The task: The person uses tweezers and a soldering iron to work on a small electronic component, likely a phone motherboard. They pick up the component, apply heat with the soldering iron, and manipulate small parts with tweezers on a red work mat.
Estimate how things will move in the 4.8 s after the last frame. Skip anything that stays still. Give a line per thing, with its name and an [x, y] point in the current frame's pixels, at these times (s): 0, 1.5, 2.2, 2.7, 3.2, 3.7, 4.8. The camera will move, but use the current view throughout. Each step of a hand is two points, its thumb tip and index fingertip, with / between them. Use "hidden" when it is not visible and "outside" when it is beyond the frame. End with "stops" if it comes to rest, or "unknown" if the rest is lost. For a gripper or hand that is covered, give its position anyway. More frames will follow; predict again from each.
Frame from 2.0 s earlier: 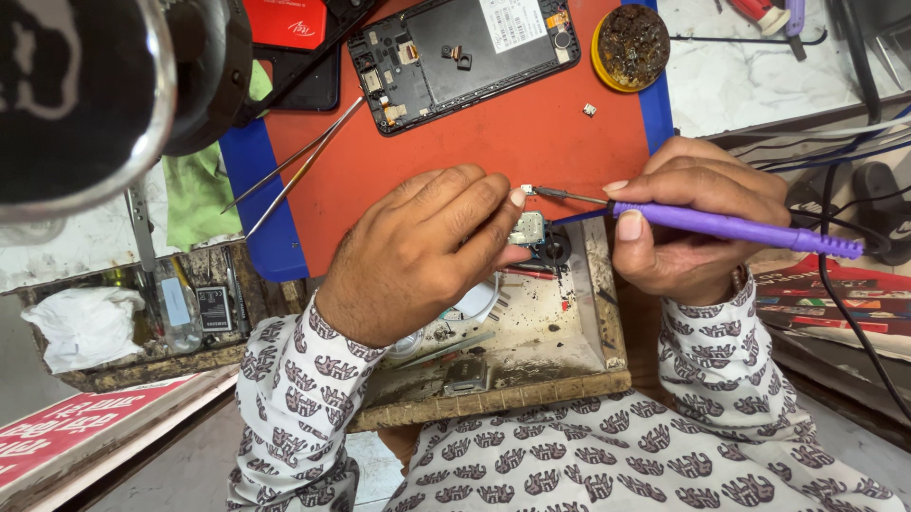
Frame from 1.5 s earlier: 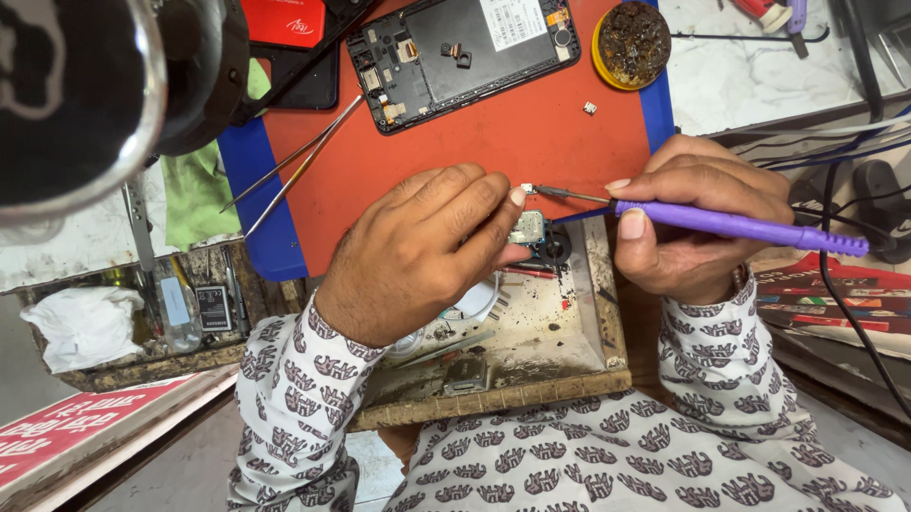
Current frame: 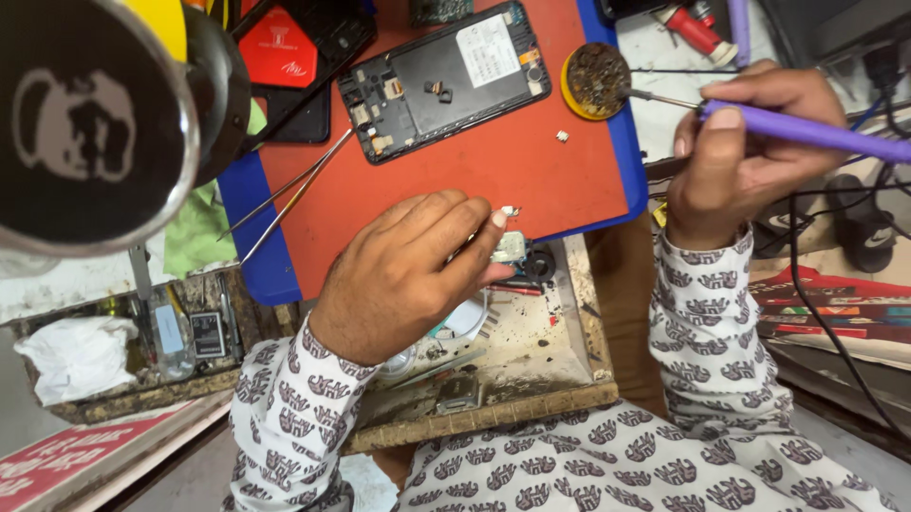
purple soldering iron: [780, 125] [772, 123] [682, 210] stops
right hand: [724, 106]/[728, 96] [708, 76]/[716, 76] [621, 204]/[621, 193] [609, 212]/[607, 198] stops

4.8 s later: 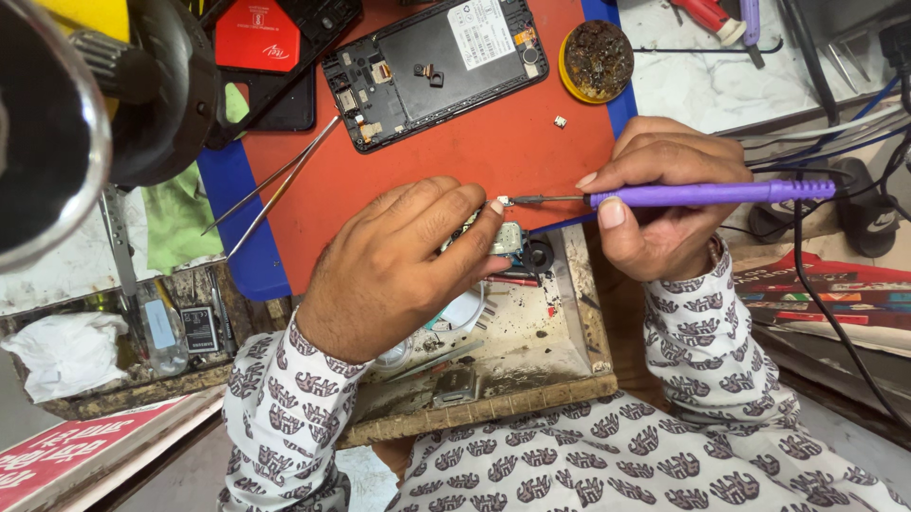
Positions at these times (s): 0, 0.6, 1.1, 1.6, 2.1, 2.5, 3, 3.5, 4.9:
purple soldering iron: [672, 195] [671, 195] [671, 195] [670, 195] [671, 194] [671, 194] [670, 196] [672, 196] [682, 172]
left hand: [502, 272]/[496, 208] [502, 270]/[496, 207] [502, 271]/[497, 208] [503, 271]/[496, 208] [502, 272]/[495, 209] [502, 272]/[495, 209] [503, 273]/[495, 210] [502, 273]/[495, 210] [496, 269]/[476, 225]
right hand: [598, 193]/[599, 182] [597, 193]/[600, 182] [600, 194]/[599, 184] [600, 192]/[598, 182] [600, 192]/[598, 182] [601, 191]/[599, 181] [599, 192]/[599, 182] [599, 192]/[601, 181] [642, 165]/[641, 142]

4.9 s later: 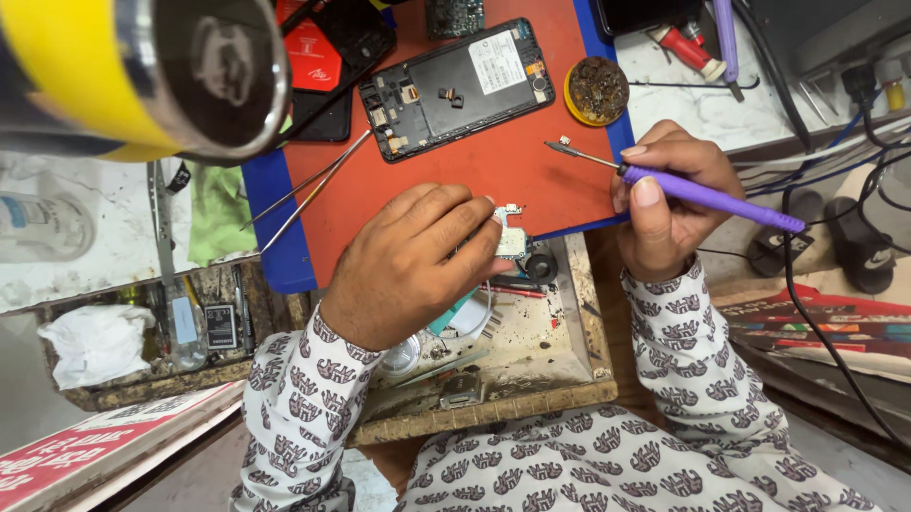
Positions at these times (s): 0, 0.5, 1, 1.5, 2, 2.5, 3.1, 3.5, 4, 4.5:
blue phone motherboard with silver shield: [507, 235] [487, 232] [490, 223] [475, 218] [490, 221] [483, 211] [499, 218] [522, 221] [505, 215] [503, 217]
left hand: [506, 268]/[490, 225] [528, 298]/[449, 206] [529, 253]/[467, 182] [529, 284]/[481, 234] [506, 281]/[504, 259] [431, 278]/[453, 237] [493, 276]/[493, 175] [496, 280]/[534, 180] [488, 269]/[499, 169] [499, 255]/[490, 161]

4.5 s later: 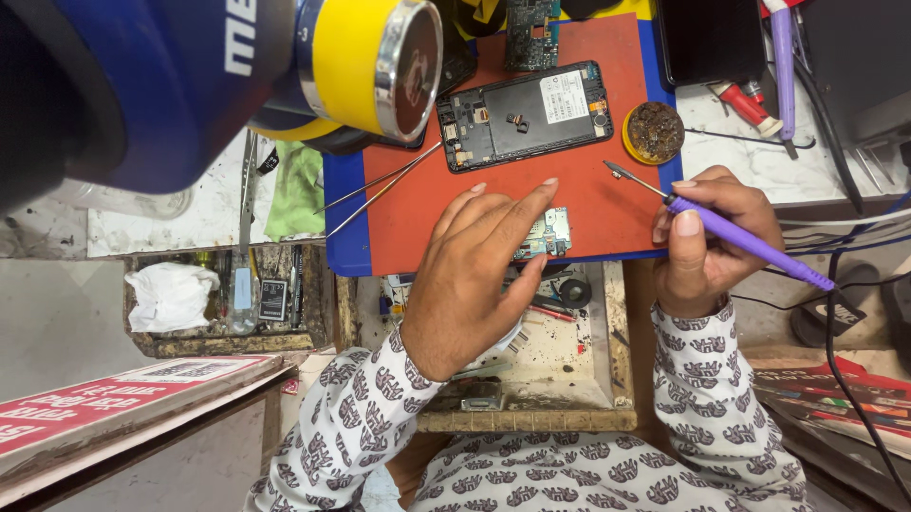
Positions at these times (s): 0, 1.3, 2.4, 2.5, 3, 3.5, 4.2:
purple soldering iron: [719, 225] [830, 173] [816, 182] [801, 188] [788, 183] stops
blue phone motherboard with silver shield: [544, 235] [531, 221] stops
long metal tweezers: [382, 183] [370, 198] [459, 220] [449, 210] [420, 220] [416, 221] [410, 222]
left hand: [540, 262]/[547, 176] [359, 237]/[366, 204] [469, 238]/[473, 249] [470, 232]/[477, 230] [469, 241]/[466, 214] [469, 238]/[463, 209] [479, 239]/[460, 206]
right hand: [683, 209]/[684, 195] [777, 145]/[789, 146] [775, 156]/[784, 158] [757, 158]/[769, 161] [741, 157]/[755, 156] stops

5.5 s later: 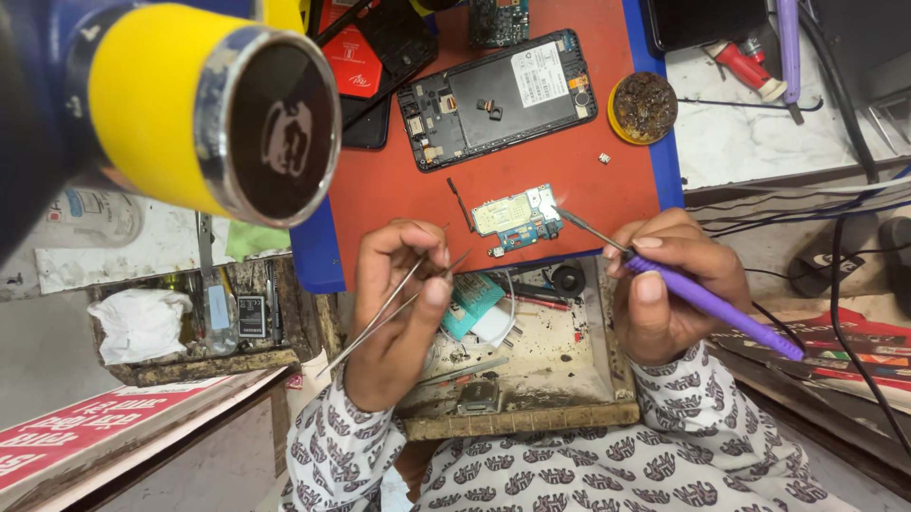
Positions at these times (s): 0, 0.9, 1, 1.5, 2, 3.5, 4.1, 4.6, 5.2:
purple soldering iron: [678, 283] [666, 299] [657, 303] [640, 307] stops
long metal tweezers: [390, 310] [397, 285] [402, 286] [402, 283] [402, 280] [398, 259] stops
left hand: [443, 283]/[428, 243] [460, 276]/[450, 259] [463, 275]/[453, 259] [466, 271]/[453, 259] [464, 267]/[454, 257] [460, 253]/[449, 249] stops
right hand: [643, 278]/[654, 246] [610, 280]/[625, 264] [598, 282]/[615, 266] [578, 284]/[594, 271] stops

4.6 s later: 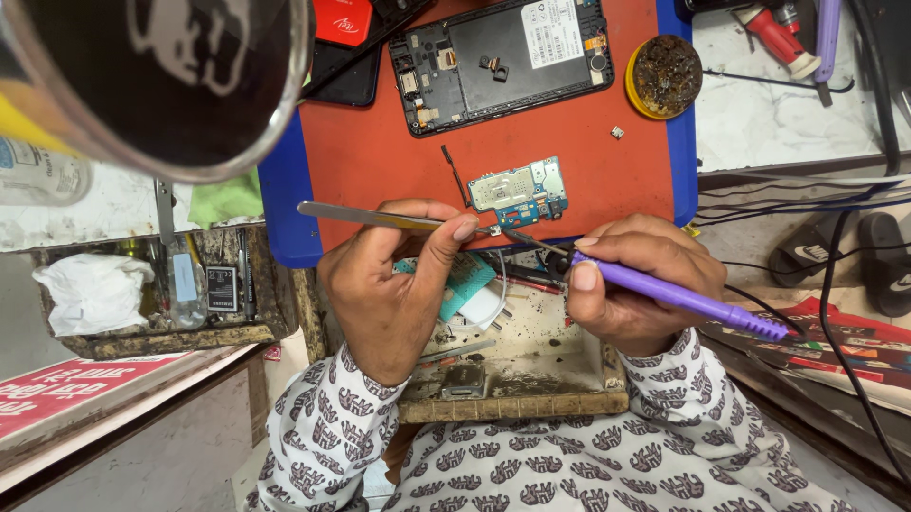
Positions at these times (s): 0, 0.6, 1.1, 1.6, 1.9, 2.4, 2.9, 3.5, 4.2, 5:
purple soldering iron: [645, 283] [644, 283] [644, 283] [645, 286] [645, 286] [639, 292] [633, 335] [609, 324] stops
right hand: [577, 258]/[596, 247] [579, 256]/[597, 247] [578, 258]/[596, 246] [579, 257]/[596, 246] [579, 258]/[596, 246] [571, 261]/[590, 249] [591, 303]/[616, 289] [567, 287]/[596, 293] [560, 281]/[589, 282] [563, 288]/[590, 287]

